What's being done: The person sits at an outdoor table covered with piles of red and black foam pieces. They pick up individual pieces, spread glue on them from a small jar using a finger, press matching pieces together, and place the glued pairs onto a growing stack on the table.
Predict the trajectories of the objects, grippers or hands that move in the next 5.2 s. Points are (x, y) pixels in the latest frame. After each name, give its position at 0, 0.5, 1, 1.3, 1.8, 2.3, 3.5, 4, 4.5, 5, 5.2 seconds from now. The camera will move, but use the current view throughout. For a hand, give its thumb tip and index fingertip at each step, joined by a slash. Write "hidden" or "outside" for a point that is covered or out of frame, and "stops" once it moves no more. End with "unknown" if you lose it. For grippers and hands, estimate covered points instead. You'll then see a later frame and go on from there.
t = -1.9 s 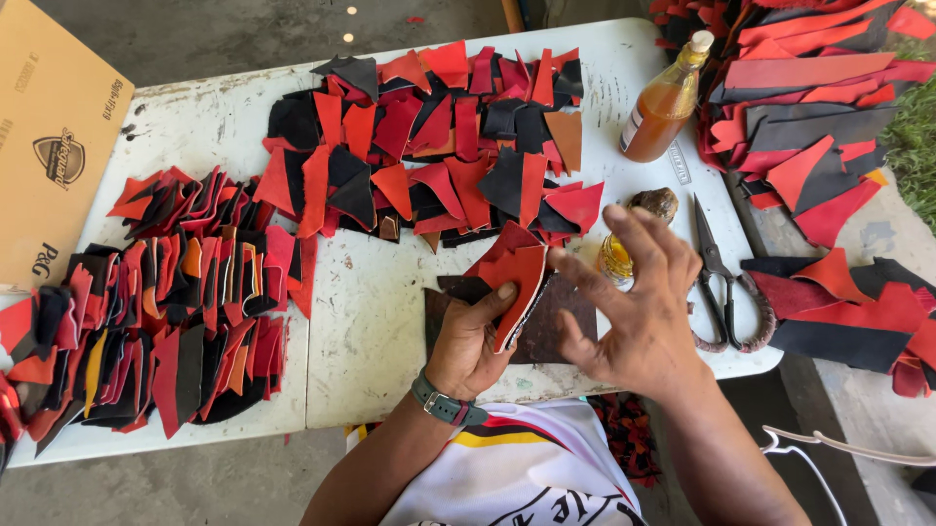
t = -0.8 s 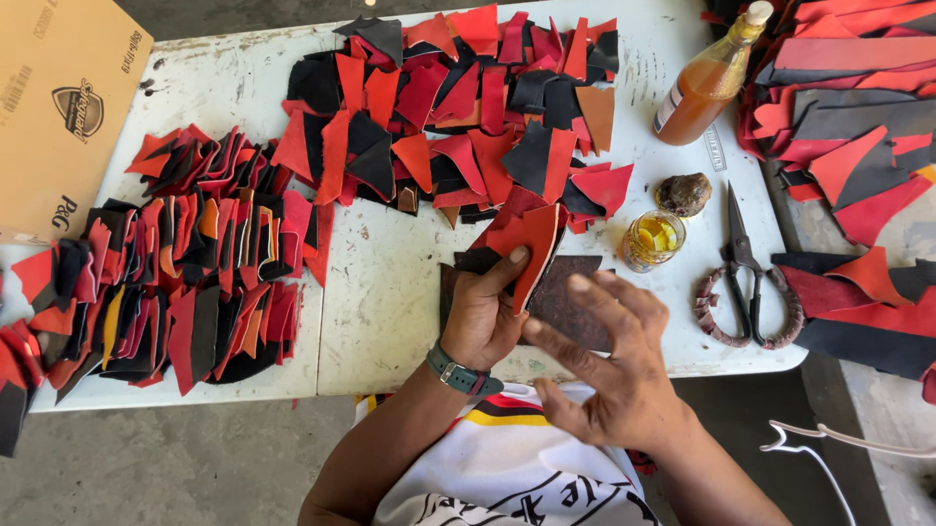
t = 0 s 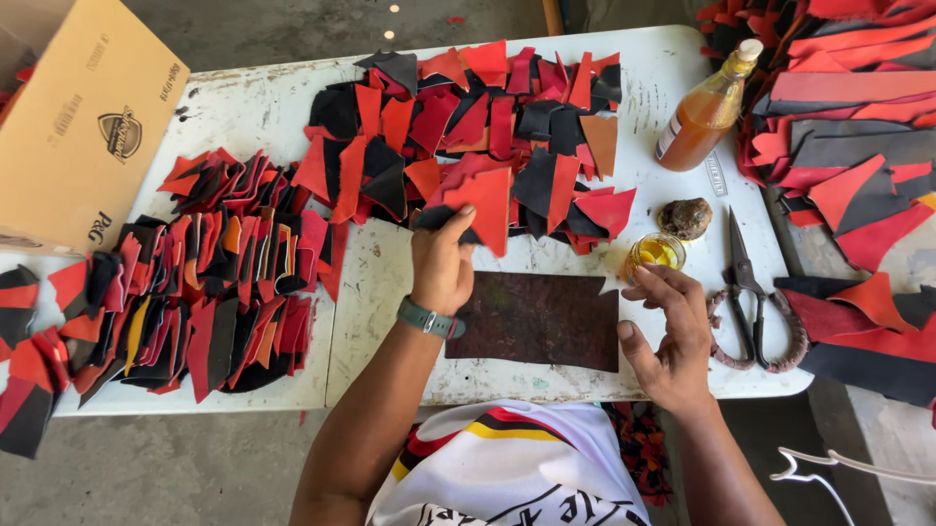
red and black foam patch bundle: (475, 202) (387, 166) (433, 170) (451, 174) (441, 193) (510, 281) (446, 266) (454, 238) (499, 308) (503, 193) (531, 166)
left hand: (466, 208)/(459, 210) (383, 178)/(377, 170) (424, 180)/(406, 174) (441, 183)/(424, 174) (433, 207)/(421, 196) (477, 292)/(462, 259) (424, 240)/(425, 228) (440, 228)/(430, 221) (490, 293)/(479, 288) (486, 186)/(476, 175) (521, 152)/(516, 136)
right hand: (621, 323)/(641, 270) (613, 319)/(626, 272) (607, 319)/(622, 270) (608, 317)/(621, 271) (565, 295)/(597, 225) (510, 299)/(542, 221) (548, 253)/(539, 168) (584, 227)/(523, 181) (581, 214)/(514, 189) (664, 254)/(585, 232) (654, 262)/(588, 249)

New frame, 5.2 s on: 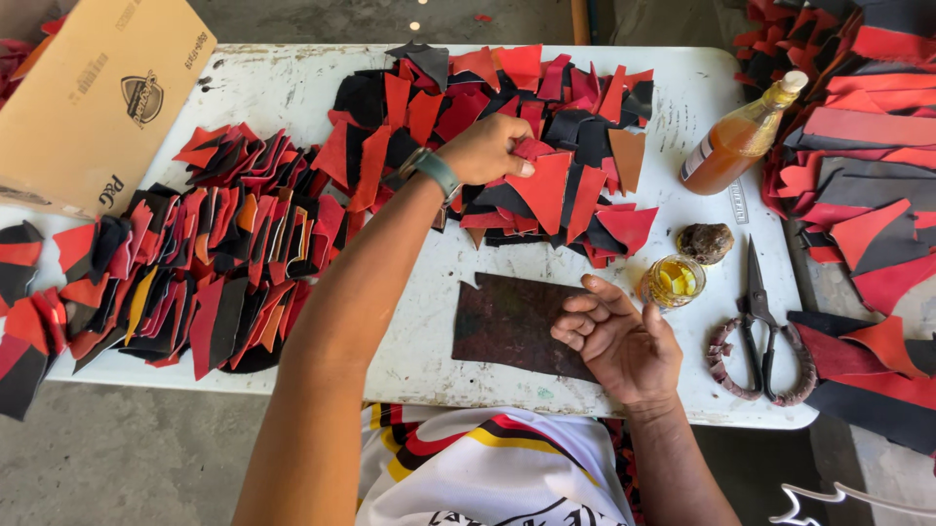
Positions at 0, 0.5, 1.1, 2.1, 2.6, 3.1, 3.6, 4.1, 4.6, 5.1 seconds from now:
black and crimson foam patch: (215, 323) (215, 323) (215, 323) (219, 305) (215, 301) (200, 306) (145, 308) (411, 320) (466, 328) (475, 319)
left hand: (529, 172)/(526, 155) (547, 199)/(524, 150) (472, 222)/(459, 174) (216, 318)/(224, 309) (243, 326)/(222, 313) (198, 311)/(199, 306) (120, 316)/(119, 308) (387, 311)/(399, 313) (397, 306)/(452, 311) (415, 306)/(462, 314)
right hand: (656, 308)/(588, 285) (667, 289)/(626, 229) (574, 377)/(556, 267) (583, 326)/(591, 262) (576, 330)/(578, 266) (566, 325)/(567, 267) (564, 325)/(569, 265) (502, 333)/(526, 259) (500, 316)/(526, 257) (512, 309)/(534, 253)

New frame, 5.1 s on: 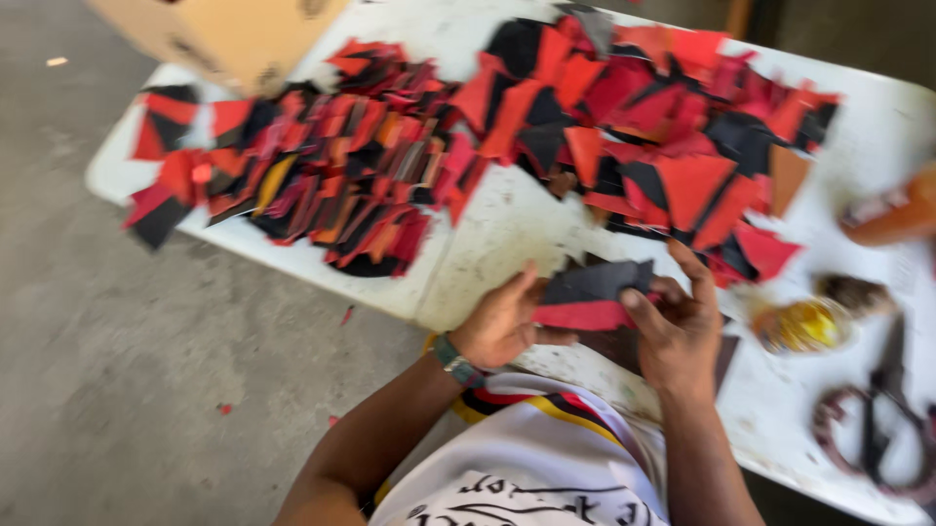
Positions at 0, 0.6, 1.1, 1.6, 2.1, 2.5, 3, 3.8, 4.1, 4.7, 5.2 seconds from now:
black and crimson foam patch: (591, 297) (593, 282) (619, 305) (610, 283) (609, 273) (557, 270) (566, 257) (563, 264) (569, 258) (583, 286) (592, 288)
small black foam piece: hidden hidden hidden (672, 287) (663, 286) (706, 293) (633, 293) (617, 252) (626, 256) (667, 283) (640, 280)
dark brown rectangular sheet: (632, 333) (632, 333) (632, 333) (632, 333) (632, 333) (632, 333) (585, 298) (590, 282) stops
left hand: (529, 266)/(572, 288) (583, 329)/(578, 311) (623, 323)/(617, 260) (593, 269)/(584, 263) (593, 264)/(574, 229) (527, 256)/(516, 250) (538, 237)/(526, 228) (540, 247)/(529, 238) (550, 238)/(538, 230) (566, 264)/(552, 253) (571, 267)/(557, 259)
right hand: (629, 299)/(670, 250) (623, 298)/(642, 243) (654, 313)/(667, 257) (684, 294)/(718, 257) (675, 295)/(707, 256) (709, 302)/(750, 284) (643, 299)/(671, 276) (630, 248)/(654, 226) (639, 254)/(662, 233) (685, 289)/(713, 264) (655, 279)/(671, 247)

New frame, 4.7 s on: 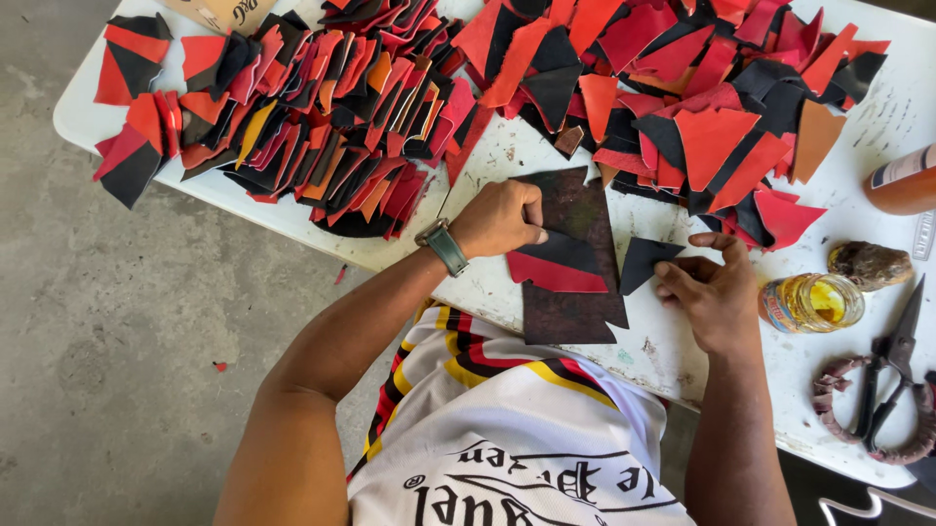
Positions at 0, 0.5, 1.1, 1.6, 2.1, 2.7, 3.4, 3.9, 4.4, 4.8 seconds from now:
black and crimson foam patch: (557, 263) (566, 266) (553, 260) (553, 260) (553, 260) (553, 260) (553, 260) (568, 264) (632, 278) (655, 276)
small black foam piece: (645, 262) (618, 257) (611, 260) (611, 260) (611, 260) (611, 260) (611, 260) (605, 248) hidden hidden
left hand: (542, 239)/(528, 228) (547, 243)/(533, 234) (477, 168)/(492, 170) (501, 195)/(501, 186) (505, 199)/(508, 198) outside/(654, 469) (501, 198)/(472, 165) (567, 265)/(564, 242) (636, 255)/(629, 240) (664, 257)/(657, 240)
right hand: (662, 268)/(694, 243) (632, 257)/(652, 223) (652, 330)/(693, 283) (632, 346)/(663, 293) (639, 324)/(674, 273) (649, 324)/(672, 279) (645, 318)/(679, 277) (610, 291)/(642, 223) (699, 294)/(760, 243) (687, 294)/(752, 238)

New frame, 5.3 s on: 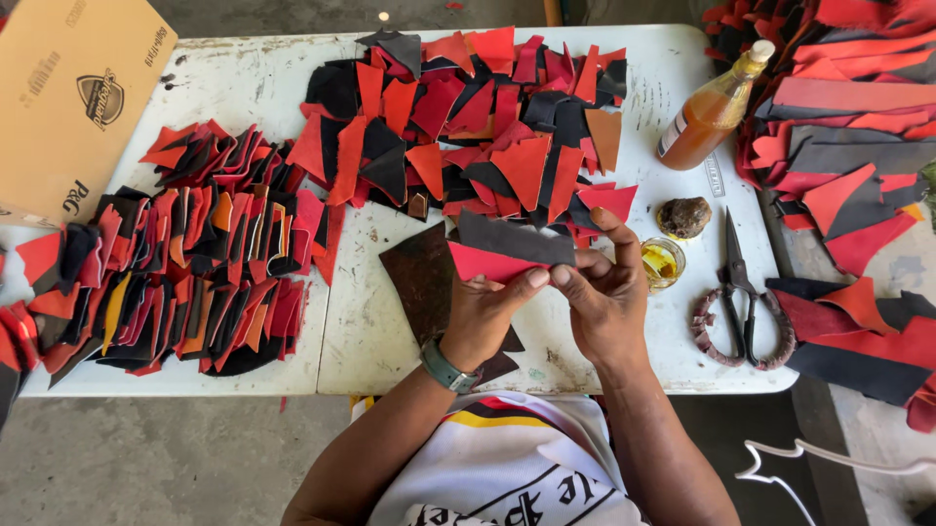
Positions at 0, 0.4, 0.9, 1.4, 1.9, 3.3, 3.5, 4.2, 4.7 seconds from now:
black and crimson foam patch: (507, 250) (531, 336) (547, 255) (544, 283) (516, 240) (530, 245) (523, 240) stops
left hand: (545, 277)/(544, 254) (533, 314)/(549, 288) (573, 274)/(569, 263) (547, 299)/(543, 280) (531, 262)/(523, 229) (536, 271)/(537, 258) (541, 268)/(533, 230) (487, 219)/(439, 161) (509, 219)/(504, 215)
right hand: (555, 273)/(591, 215) (573, 287)/(575, 215) (589, 267)/(624, 204) (644, 303)/(654, 265) (661, 299)/(660, 259) (601, 264)/(619, 206) (599, 258)/(625, 199) (563, 242)/(614, 148) (564, 252)/(622, 173)

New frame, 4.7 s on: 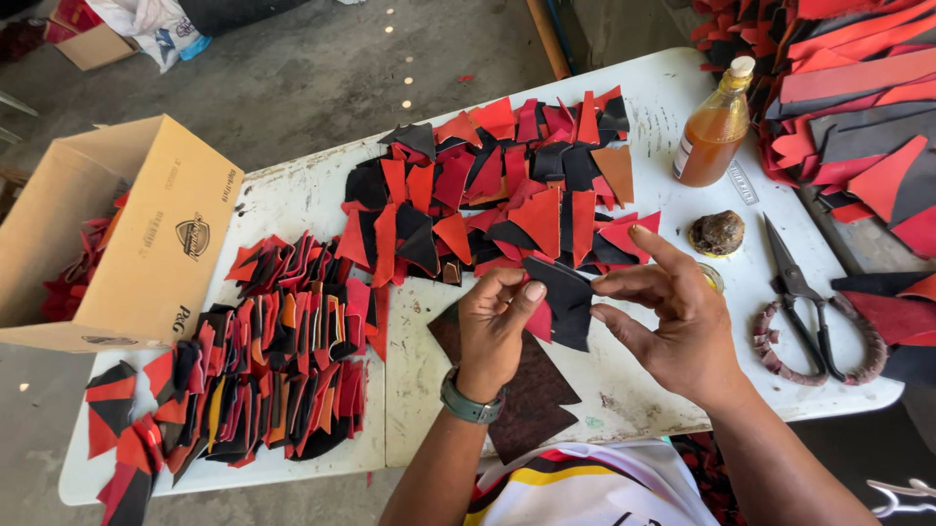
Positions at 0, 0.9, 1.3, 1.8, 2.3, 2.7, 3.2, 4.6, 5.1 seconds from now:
black and crimson foam patch: (553, 304) (567, 326) (568, 336) (563, 356) (563, 369) (560, 368) (555, 362) (562, 357) (563, 354)
left hand: (539, 289)/(534, 285) (558, 305)/(555, 290) (557, 302)/(549, 294) (563, 325)/(554, 315) (565, 339)/(564, 325) (565, 338)/(564, 324) (556, 331)/(550, 320) (564, 345)/(543, 325) (566, 344)/(543, 333)
right hand: (600, 314)/(639, 228) (615, 317)/(632, 256) (612, 331)/(628, 272) (675, 383)/(602, 324) (624, 361)/(595, 286) (636, 376)/(590, 323) (642, 407)/(606, 356) (606, 391)/(602, 333) (591, 389)/(598, 327)

